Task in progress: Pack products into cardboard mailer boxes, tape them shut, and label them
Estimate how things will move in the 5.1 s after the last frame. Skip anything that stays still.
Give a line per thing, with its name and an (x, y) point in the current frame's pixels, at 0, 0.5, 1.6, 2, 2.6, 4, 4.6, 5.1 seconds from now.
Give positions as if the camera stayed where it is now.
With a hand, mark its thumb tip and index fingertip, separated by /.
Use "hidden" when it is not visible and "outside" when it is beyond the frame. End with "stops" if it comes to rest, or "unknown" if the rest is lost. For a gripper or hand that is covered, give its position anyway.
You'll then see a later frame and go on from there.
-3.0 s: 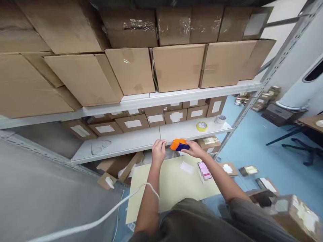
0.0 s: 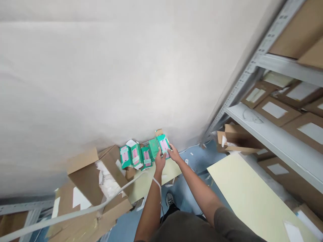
small green product box: (163, 143) (247, 167) (263, 189) (273, 194) (276, 196) (267, 195) (317, 217) (317, 217)
pink tumbler: hidden hidden hidden hidden hidden (287, 194) (315, 204) outside
left hand: (167, 151)/(162, 146) (231, 171)/(229, 161) (253, 190)/(258, 184) (261, 193)/(268, 190) (272, 189)/(271, 191) (258, 194)/(266, 188) (317, 210)/(320, 189) outside
right hand: (166, 149)/(166, 142) (233, 172)/(235, 164) (259, 191)/(262, 192) (255, 197)/(265, 192) (257, 196)/(265, 189) (288, 194)/(300, 196) outside outside

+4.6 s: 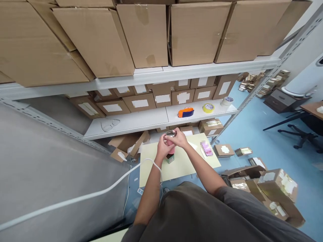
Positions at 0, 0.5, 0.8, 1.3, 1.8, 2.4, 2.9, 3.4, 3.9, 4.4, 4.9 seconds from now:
small green product box: (170, 158) (170, 158) (170, 158) (170, 158) (170, 158) (170, 156) (170, 154) (168, 155) (169, 155) (169, 154) (158, 150)
pink tumbler: (171, 143) (169, 136) (172, 133) (170, 132) (171, 138) (166, 148) hidden hidden hidden hidden hidden
left hand: (173, 144)/(165, 133) (173, 133)/(168, 126) (175, 132)/(169, 124) (174, 131)/(169, 121) (170, 136)/(168, 123) (166, 149)/(165, 142) (171, 159)/(172, 151) (170, 152)/(167, 147) (169, 158)/(169, 154) (170, 157)/(169, 155) (156, 151)/(157, 149)
right hand: (168, 137)/(173, 133) (168, 144)/(173, 128) (170, 144)/(175, 127) (169, 146)/(174, 128) (169, 149)/(173, 130) (170, 150)/(171, 151) (173, 151)/(174, 154) (170, 156)/(169, 153) (171, 154)/(172, 153) (172, 154)/(172, 152) (158, 150)/(158, 149)

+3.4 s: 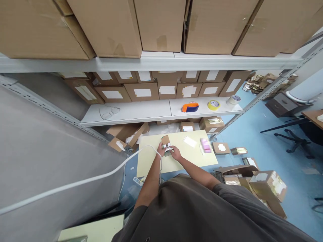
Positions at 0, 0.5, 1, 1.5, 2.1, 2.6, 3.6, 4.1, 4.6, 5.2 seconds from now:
orange and blue tape dispenser: (190, 108) (190, 108) (190, 108) (190, 108) (190, 108) (190, 108) (186, 116) (187, 145) (188, 154) (192, 153)
small green product box: (168, 149) (168, 149) (168, 148) (157, 143) (148, 141) (151, 141) stops
left hand: (169, 146)/(167, 140) (169, 152)/(168, 148) (169, 151)/(168, 149) (156, 144)/(156, 142) (146, 140)/(146, 137) (170, 131)/(172, 126) (176, 138)/(177, 137) (172, 152)/(174, 150) (173, 162)/(176, 159) (161, 202)/(159, 192)
right hand: (169, 150)/(169, 147) (170, 148)/(172, 147) (171, 149)/(171, 146) (158, 143)/(157, 142) (153, 141)/(154, 137) (188, 131)/(186, 125) (188, 121)/(187, 118) (188, 150)/(187, 147) (191, 155)/(190, 154) (172, 169)/(166, 164)

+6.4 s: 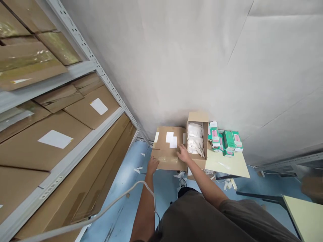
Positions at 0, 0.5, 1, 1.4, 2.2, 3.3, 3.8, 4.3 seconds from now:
brown cardboard mailer box with white labels: (169, 148) (166, 146) (157, 143) (147, 134) (198, 137) outside outside outside
right hand: (177, 153)/(177, 145) (169, 154)/(173, 147) (172, 148)/(177, 145) (161, 146)/(167, 142) (228, 173)/(232, 167) outside outside outside

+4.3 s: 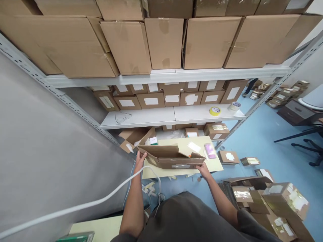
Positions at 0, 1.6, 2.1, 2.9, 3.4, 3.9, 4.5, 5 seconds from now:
brown cardboard mailer box with white labels: (172, 158) (158, 158) (158, 158) (158, 158) (160, 160) (159, 161) (159, 163) (158, 165)
right hand: (193, 165)/(192, 162) (172, 166)/(173, 153) (172, 158)/(174, 152) (172, 162)/(176, 153) (175, 175)/(177, 158) (179, 157)/(177, 155) (180, 157)/(176, 156) (179, 161)/(175, 159)

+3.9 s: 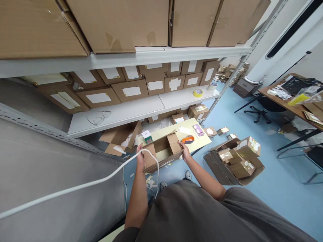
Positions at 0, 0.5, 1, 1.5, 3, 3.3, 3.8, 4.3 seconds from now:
orange and blue tape dispenser: (188, 140) (188, 140) (188, 140) (188, 140) (189, 134) (179, 140) (175, 147) (174, 147)
brown cardboard mailer box with white labels: (161, 151) (161, 153) (160, 155) (162, 154) (169, 149) (170, 149) (172, 150) (173, 150)
left hand: (141, 145)/(144, 143) (148, 146)/(145, 146) (147, 153)/(144, 149) unknown
right hand: (181, 141)/(176, 140) (181, 140)/(175, 142) (179, 145)/(174, 145) (175, 150)/(179, 146) (191, 137)/(189, 134) (181, 145)/(178, 139) (177, 151)/(174, 146) (174, 150)/(174, 148)

